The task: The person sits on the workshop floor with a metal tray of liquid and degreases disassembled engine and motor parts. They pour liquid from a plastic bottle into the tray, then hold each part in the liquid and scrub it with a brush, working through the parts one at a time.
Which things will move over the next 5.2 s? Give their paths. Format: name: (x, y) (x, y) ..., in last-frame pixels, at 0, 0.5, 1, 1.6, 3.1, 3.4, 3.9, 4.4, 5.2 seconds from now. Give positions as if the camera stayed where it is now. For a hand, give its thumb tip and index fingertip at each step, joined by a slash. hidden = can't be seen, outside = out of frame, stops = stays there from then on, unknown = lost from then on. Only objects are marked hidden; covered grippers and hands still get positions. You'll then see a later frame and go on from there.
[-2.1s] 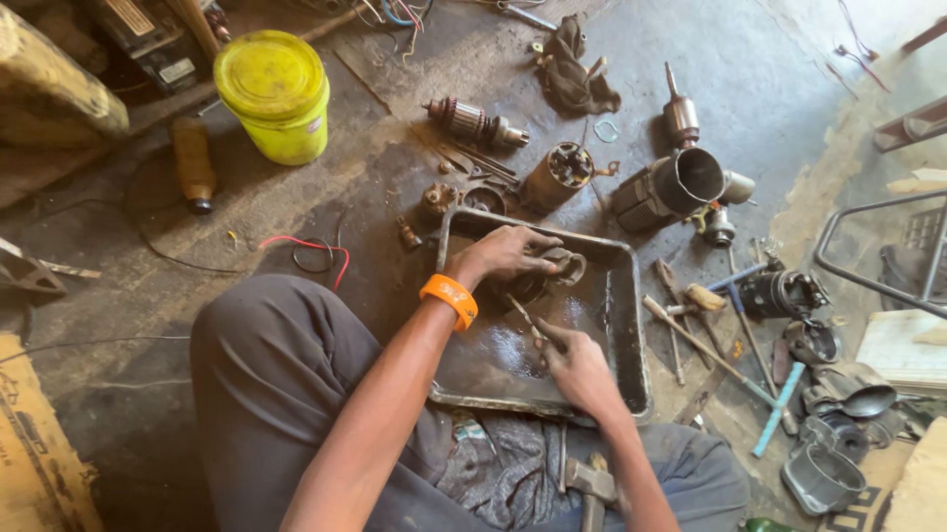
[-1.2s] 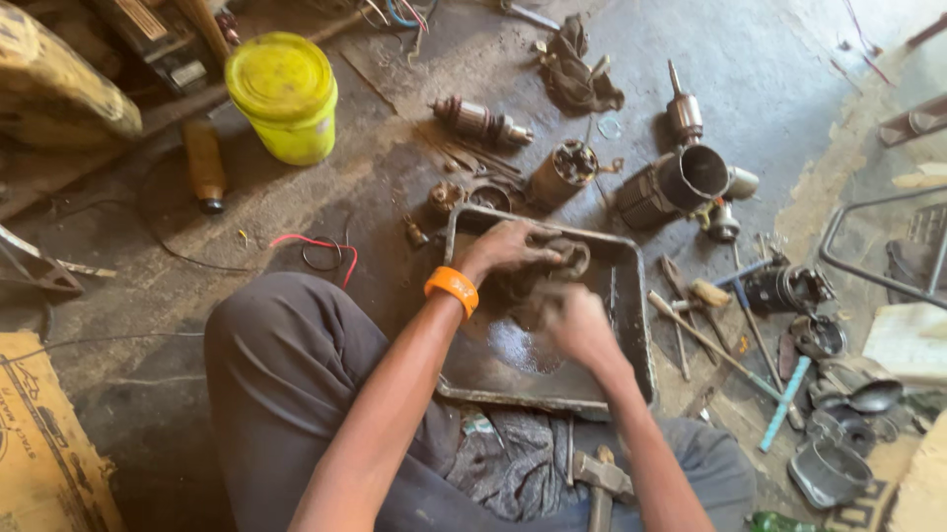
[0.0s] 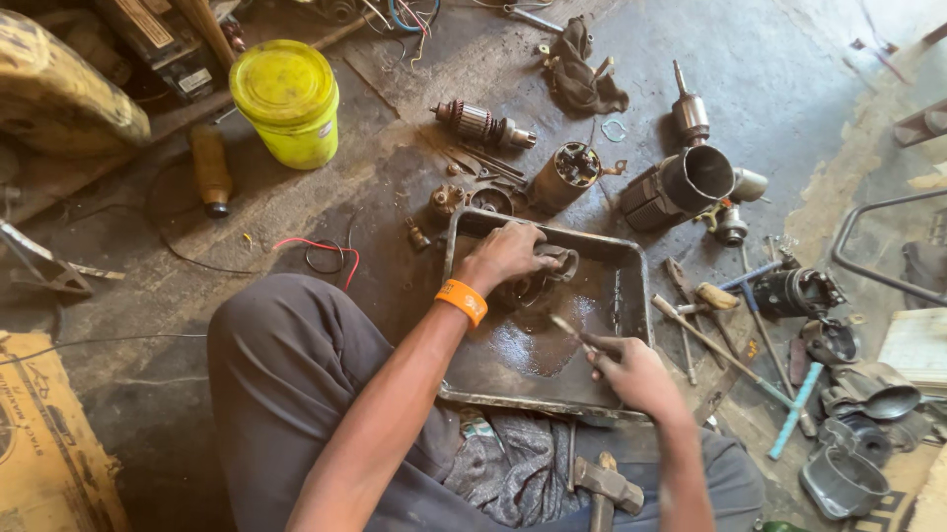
dark metal starter motor end housing: (536, 270) (531, 281) (540, 275) (540, 276) (518, 257) (498, 279) (516, 275) (522, 274) (536, 273)
small toothbrush-style cleaning brush: (576, 335) (546, 347) (531, 319) (559, 301) (517, 333) (552, 334) (573, 322) (572, 278) (555, 311)
left hand: (555, 267)/(542, 245) (496, 315)/(526, 250) (514, 307)/(528, 249) (503, 306)/(530, 246) (532, 242)/(520, 219) (492, 267)/(463, 236) (507, 311)/(510, 236) (512, 300)/(520, 231) (512, 284)/(538, 240)
right hand: (589, 352)/(585, 334) (569, 356)/(562, 339) (552, 336)/(540, 315) (571, 332)/(555, 298) (532, 353)/(530, 334) (560, 351)/(562, 339) (587, 348)/(578, 319) (603, 318)/(580, 281) (578, 330)/(568, 306)

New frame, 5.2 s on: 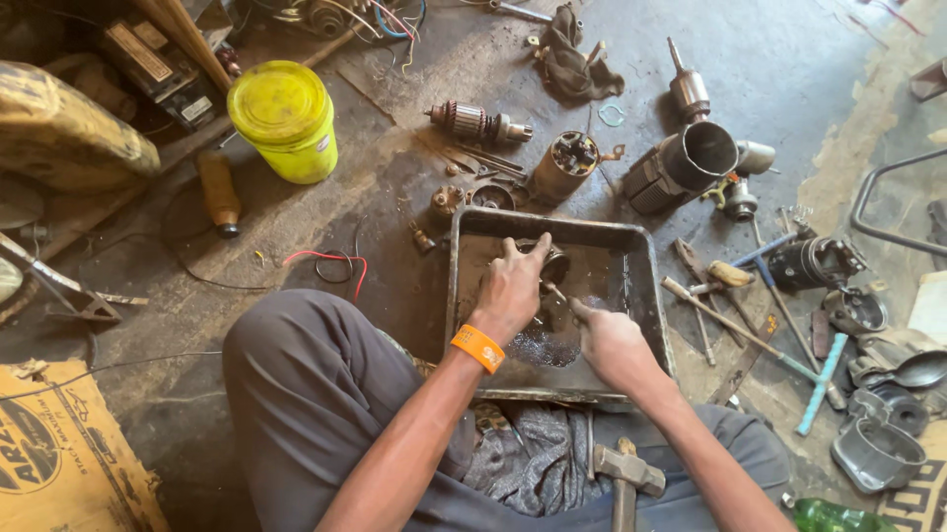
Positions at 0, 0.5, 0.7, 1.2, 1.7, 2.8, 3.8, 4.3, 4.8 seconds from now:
small toothbrush-style cleaning brush: (567, 300) (575, 284) (565, 291) (557, 306) (538, 299) (607, 297) (539, 296) (559, 291) (541, 299)
left hand: (521, 277)/(544, 231) (526, 277)/(546, 232) (520, 283)/(539, 230) (515, 283)/(539, 232) (516, 288)/(535, 223) (512, 273)/(525, 216) (517, 273)/(528, 220) (522, 280)/(524, 223) (520, 275)/(532, 222)
right hand: (591, 317)/(580, 294) (596, 312)/(580, 280) (585, 318)/(571, 292) (580, 330)/(575, 317) (547, 323)/(547, 313) (605, 323)/(613, 317) (556, 315)/(553, 303) (567, 312)/(569, 295) (557, 313)/(560, 303)

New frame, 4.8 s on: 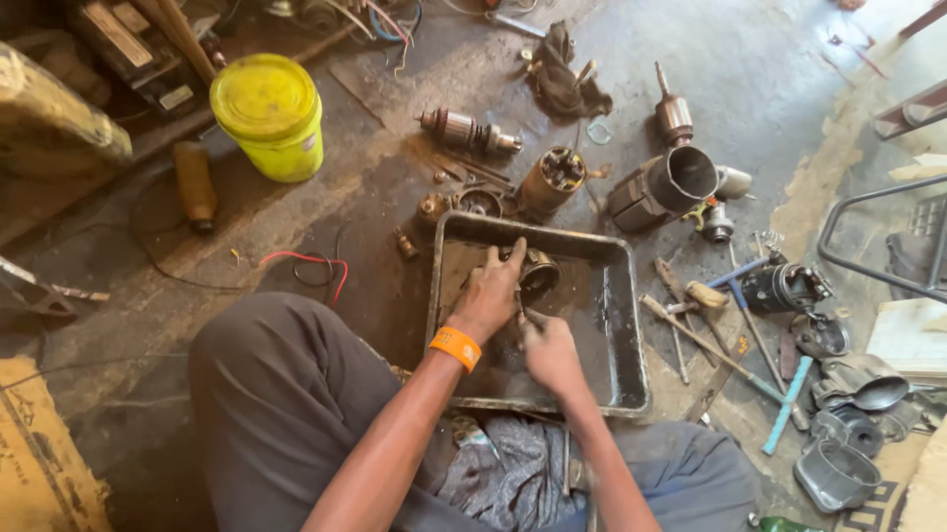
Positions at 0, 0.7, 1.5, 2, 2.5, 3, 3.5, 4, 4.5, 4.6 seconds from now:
dark metal starter motor end housing: (533, 272) (536, 274) (506, 266) (528, 265) (542, 263) (545, 268) (547, 275) stops
small toothbrush-style cleaning brush: (521, 312) (540, 319) (564, 331) (567, 318) (540, 311) (522, 306) (563, 298) (544, 316) (560, 304) (532, 313)
left hand: (501, 287)/(516, 235) (510, 291)/(518, 237) (574, 254)/(568, 252) (506, 294)/(519, 233) (512, 296)/(529, 229) (510, 300)/(534, 235) (516, 308)/(536, 240) stops
right hand: (536, 326)/(540, 316) (542, 325)/(544, 311) (577, 343)/(580, 330) (565, 340)/(562, 322) (542, 313)/(539, 298) (533, 321)/(529, 305) (559, 323)/(549, 299) (553, 323)/(547, 299) (552, 310)/(549, 294) (552, 313)/(546, 301)

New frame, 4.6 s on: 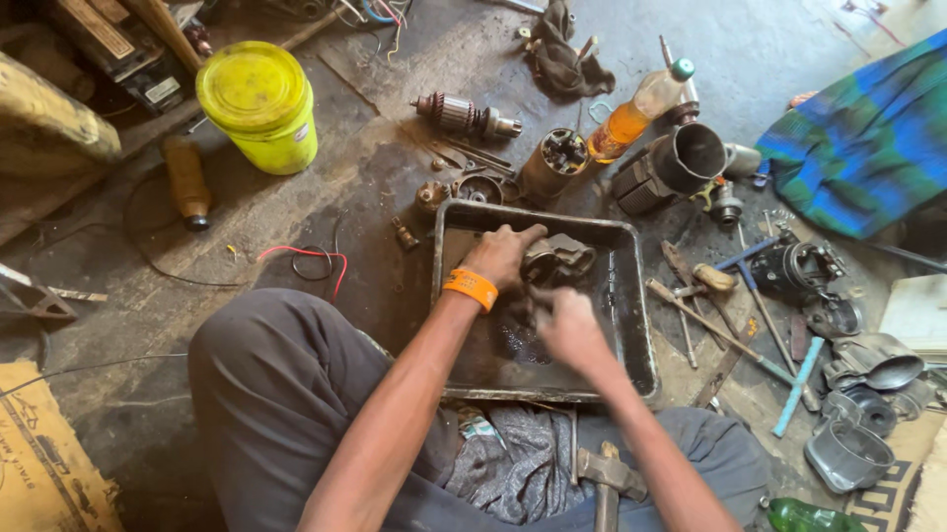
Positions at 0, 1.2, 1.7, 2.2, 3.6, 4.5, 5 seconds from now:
dark metal starter motor end housing: (552, 266) (540, 281) (522, 240) (493, 262) (529, 258) (528, 252) (532, 249)
small toothbrush-style cleaning brush: (536, 300) (615, 312) (620, 309) (599, 308) (564, 272) (574, 285) (564, 284)
left hand: (521, 294)/(542, 227) (549, 288)/(562, 248) (542, 245)/(522, 209) (485, 270)/(466, 216) (516, 281)/(512, 220) (508, 270)/(501, 217) (510, 266)/(510, 216)
right hand: (557, 299)/(550, 287) (623, 333)/(613, 307) (629, 330)/(618, 306) (606, 328)/(603, 304) (575, 303)/(567, 279) (584, 304)/(583, 285) (569, 304)/(557, 284)

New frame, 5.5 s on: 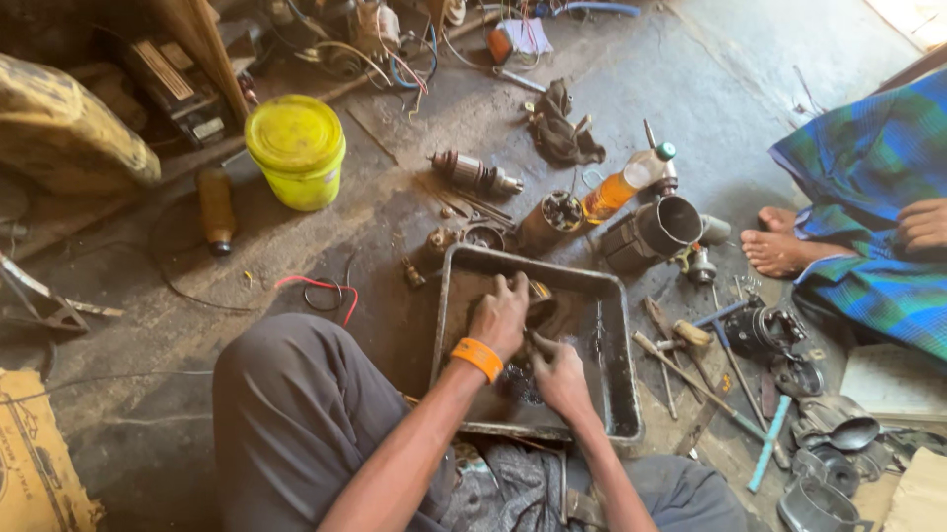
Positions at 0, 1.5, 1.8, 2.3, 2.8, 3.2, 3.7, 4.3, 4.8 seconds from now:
dark metal starter motor end housing: (534, 303) (513, 303) (515, 301) (525, 303) (522, 300) (522, 303) (529, 303) stops
small toothbrush-style cleaning brush: (531, 341) (560, 340) (554, 367) (542, 329) (578, 331) (563, 356) (564, 323) (565, 320) (550, 332)
left hand: (507, 317)/(516, 270) (502, 330)/(493, 270) (498, 308)/(500, 265) (501, 317)/(508, 268) (491, 316)/(509, 268) (508, 326)/(498, 271) (508, 318)/(509, 275) (510, 313)/(514, 276) (513, 305)/(517, 271)
right hand: (541, 345)/(542, 326) (569, 368)/(561, 351) (563, 383)/(560, 361) (552, 345)/(543, 326) (579, 362)/(580, 337) (570, 371)/(566, 352) (570, 351)/(565, 329) (555, 332)/(554, 318) (548, 337)/(546, 322)

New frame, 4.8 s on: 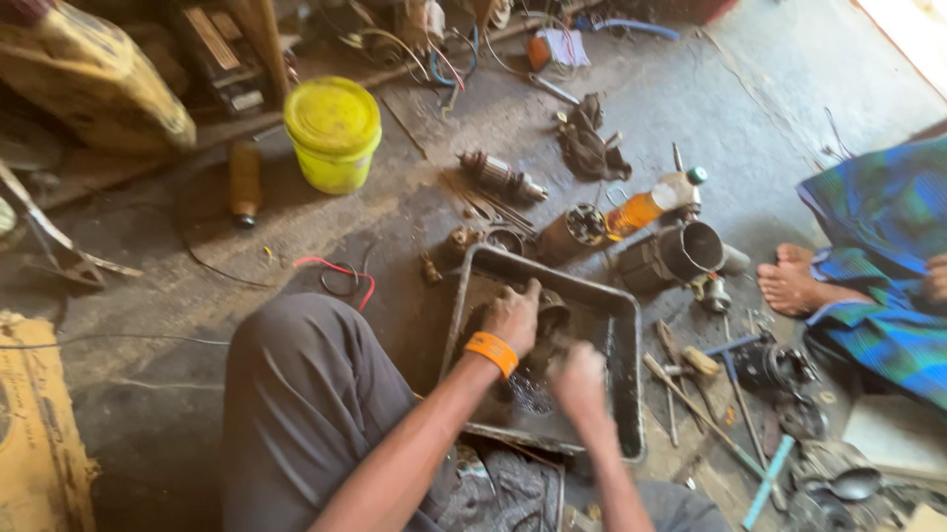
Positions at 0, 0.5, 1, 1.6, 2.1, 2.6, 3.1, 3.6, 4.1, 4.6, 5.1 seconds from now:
dark metal starter motor end housing: (546, 313) (544, 314) (544, 309) (551, 289) (556, 294) (561, 302) (554, 315) (546, 315) (542, 321) (546, 321) (546, 309)
small toothbrush-style cleaning brush: (559, 344) (547, 354) (556, 349) (555, 357) (550, 354) (547, 360) (538, 370) (550, 358) (525, 365) (548, 380) (556, 341)
left hand: (525, 313)/(533, 280) (523, 313)/(536, 278) (519, 304)/(531, 274) (551, 302)/(557, 264) (555, 317)/(563, 268) (556, 323)/(572, 275) (554, 328)/(559, 285) (546, 324)/(543, 284) (540, 324)/(539, 287) (501, 363)/(532, 296) (510, 341)/(534, 283)
right hand: (557, 349)/(557, 334) (550, 359)/(547, 346) (560, 366)/(559, 350) (564, 382)/(564, 367) (568, 367)/(559, 349) (558, 379)/(553, 362) (552, 386)/(547, 375) (552, 377)/(546, 360) (532, 369)/(528, 351) (557, 398)/(550, 379) (575, 376)/(570, 350)

